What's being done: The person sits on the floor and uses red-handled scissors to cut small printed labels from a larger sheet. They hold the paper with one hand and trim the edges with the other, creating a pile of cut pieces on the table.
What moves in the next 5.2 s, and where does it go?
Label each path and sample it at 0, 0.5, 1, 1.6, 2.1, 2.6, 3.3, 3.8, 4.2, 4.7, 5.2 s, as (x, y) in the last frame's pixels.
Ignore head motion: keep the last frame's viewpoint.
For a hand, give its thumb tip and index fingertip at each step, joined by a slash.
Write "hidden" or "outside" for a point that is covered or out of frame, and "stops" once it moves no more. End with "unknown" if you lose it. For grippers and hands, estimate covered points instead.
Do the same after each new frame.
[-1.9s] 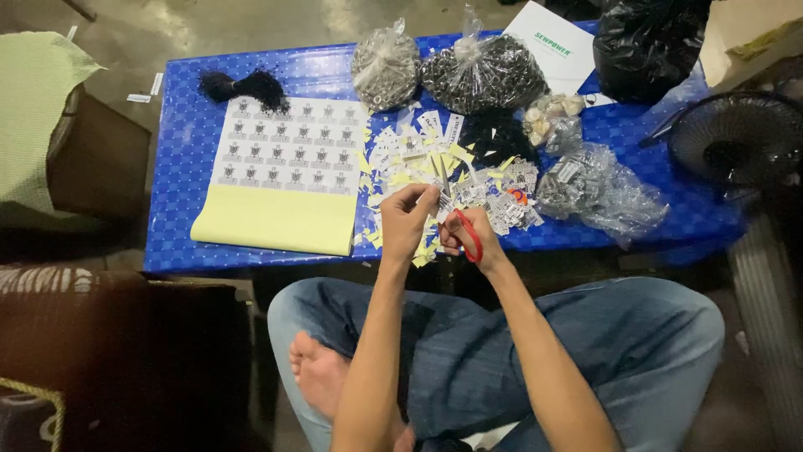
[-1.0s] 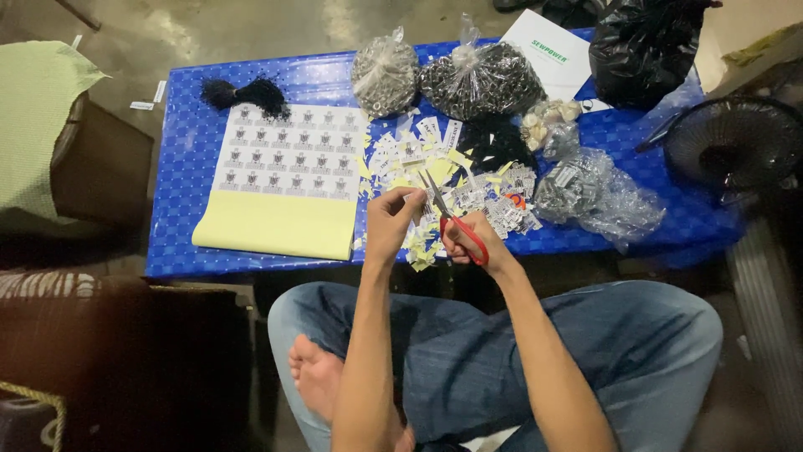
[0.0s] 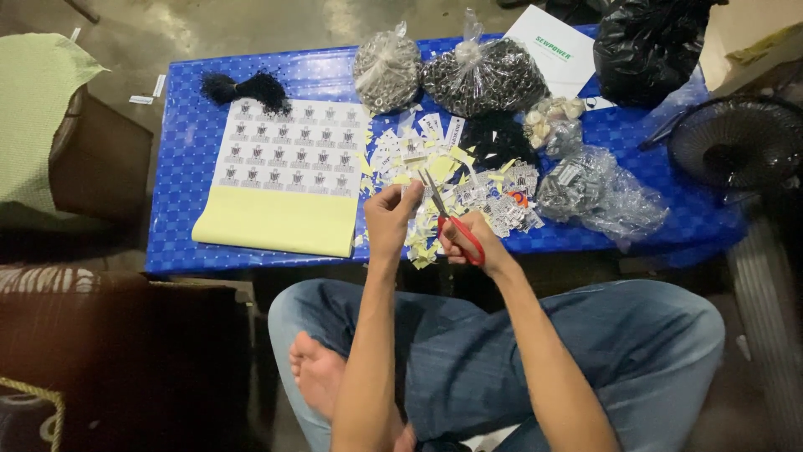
red-handled scissors: (445, 216) (446, 212) (445, 209) (448, 209) (452, 208) (444, 209) (481, 194) (486, 195) (440, 216) stops
small printed paper label: (423, 185) (437, 189) (430, 186) (433, 186) (443, 189) (421, 184) (444, 192) (436, 185) (416, 178) stops
left hand: (420, 182)/(418, 203) (438, 182)/(439, 201) (429, 180)/(429, 193) (436, 182)/(434, 194) (445, 183)/(446, 195) (414, 175)/(425, 193) (442, 187)/(438, 175) (448, 189)/(446, 212) (425, 183)/(425, 205) (434, 185)/(432, 212) (429, 186)/(428, 214)
right hand: (436, 219)/(446, 249) (450, 207)/(437, 240) (444, 208)/(446, 243) (449, 205)/(446, 241) (454, 199)/(443, 240) (441, 211)/(441, 244) (447, 206)/(450, 214) (451, 199)/(459, 218) (416, 225)/(427, 243) (424, 221)/(432, 245) (421, 222)/(433, 247)

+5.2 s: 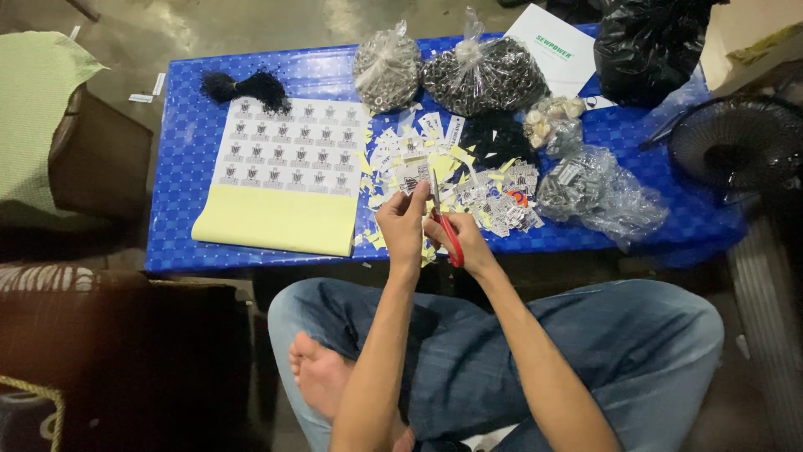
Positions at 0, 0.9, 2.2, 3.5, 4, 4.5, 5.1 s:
right hand: (418, 221)/(430, 246) (426, 214)/(432, 249) (432, 212)/(444, 243) (431, 210)/(440, 244) (433, 208)/(431, 243) (436, 206)/(439, 244) (440, 206)/(434, 241)

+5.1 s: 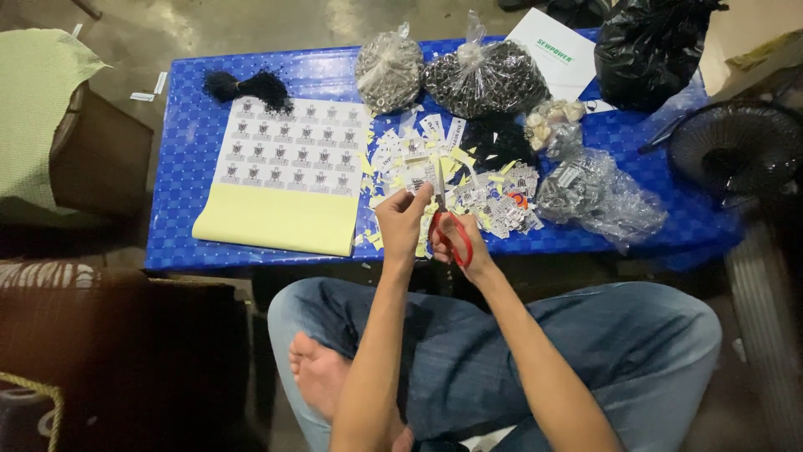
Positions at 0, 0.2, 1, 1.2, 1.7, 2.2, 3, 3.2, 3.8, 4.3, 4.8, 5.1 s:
left hand: (430, 188)/(428, 207) (432, 188)/(430, 208) (430, 185)/(428, 207) (433, 189)/(431, 208) (433, 192)/(432, 205) (425, 181)/(426, 207) (413, 176)/(421, 194) (426, 180)/(433, 190) (430, 184)/(431, 188) stops
right hand: (441, 208)/(434, 243) (445, 205)/(434, 241) (447, 209)/(447, 245) (448, 202)/(437, 242) (447, 206)/(440, 244) (442, 211)/(442, 244) (433, 213)/(443, 248) (436, 209)/(444, 245) (430, 220)/(440, 246) (431, 221)/(450, 247) stops

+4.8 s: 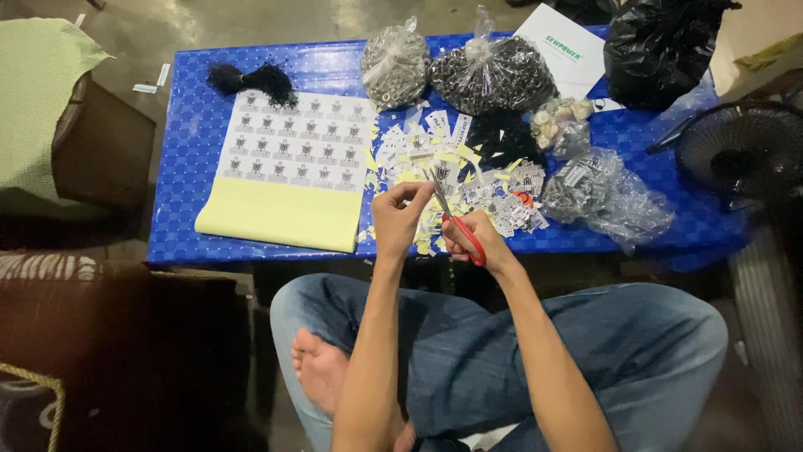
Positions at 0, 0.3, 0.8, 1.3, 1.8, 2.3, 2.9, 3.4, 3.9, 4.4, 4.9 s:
red-handled scissors: (449, 216) (450, 216) (446, 216) (489, 191) (484, 193) (489, 195) (498, 192) (505, 190) (498, 190) (453, 211) (459, 210)
small printed paper label: (443, 175) (442, 174) (433, 168) (461, 174) (457, 186) (456, 190) (444, 183) (457, 188) (451, 192) (434, 185) (441, 188)
left hand: (436, 181)/(434, 183) (436, 179)/(434, 183) (425, 177)/(430, 186) (454, 182)/(454, 183) (459, 190)/(460, 196) (458, 192)/(457, 206) (447, 184)/(446, 193) (458, 187)/(459, 197) (465, 197)/(460, 192) (437, 191)/(439, 201) (450, 188)/(454, 205)
right hand: (438, 219)/(455, 248) (438, 216)/(454, 249) (433, 224)/(452, 250) (450, 198)/(455, 208) (451, 202)/(456, 219) (454, 207)/(461, 220) (459, 198)/(465, 216) (472, 190)/(471, 206) (464, 192)/(465, 209) (431, 216)/(441, 237) (439, 206)/(439, 236)

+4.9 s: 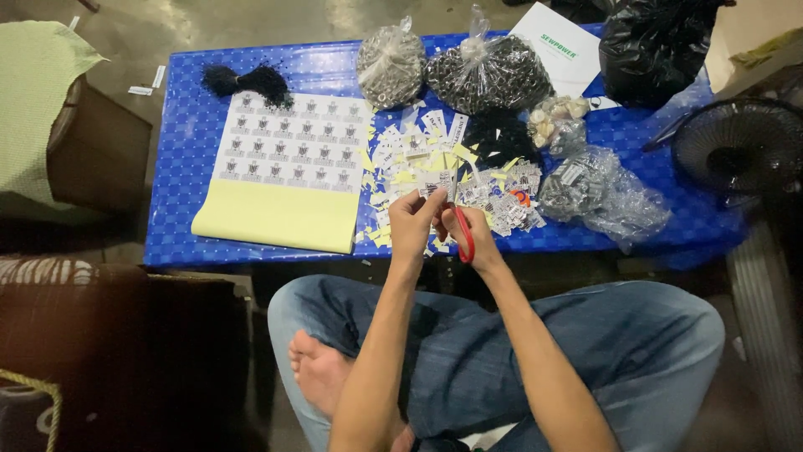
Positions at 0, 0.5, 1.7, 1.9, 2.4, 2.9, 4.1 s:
left hand: (446, 188)/(449, 205) (444, 191)/(448, 205) (449, 188)/(444, 206) (449, 189)/(448, 205) (452, 186)/(449, 196) (431, 184)/(432, 204) (438, 188)/(438, 201)

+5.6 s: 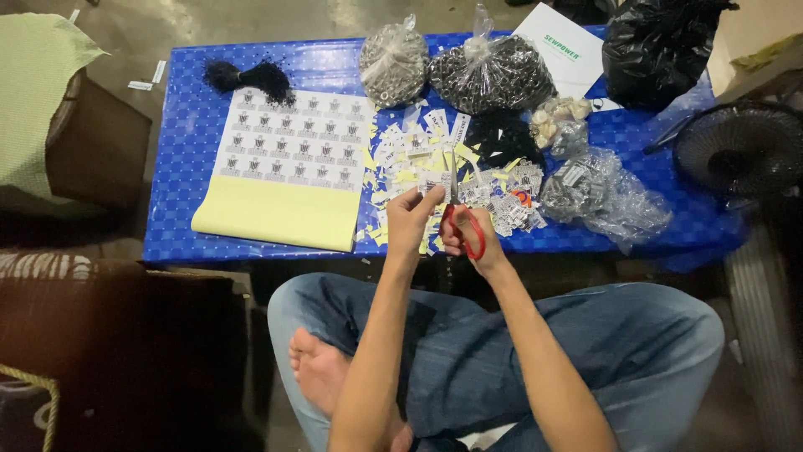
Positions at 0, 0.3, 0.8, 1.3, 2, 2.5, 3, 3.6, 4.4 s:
small printed paper label: (434, 185) (432, 185) (423, 190) (431, 193) (420, 190) (411, 179) (422, 167) stops
left hand: (444, 190)/(441, 204) (438, 189)/(434, 202) (435, 182)/(431, 202) (439, 184)/(436, 206) (433, 185)/(426, 204) (415, 179)/(416, 199) (425, 177)/(431, 197) (423, 180)/(426, 201) (429, 183)/(429, 203)
right hand: (456, 199)/(446, 235) (456, 201)/(449, 236) (441, 209)/(443, 240) (442, 206)/(439, 242) (447, 209)/(446, 241) (437, 214)/(446, 245) (436, 208)/(445, 240) (435, 213)/(445, 244) (443, 209)/(440, 242)

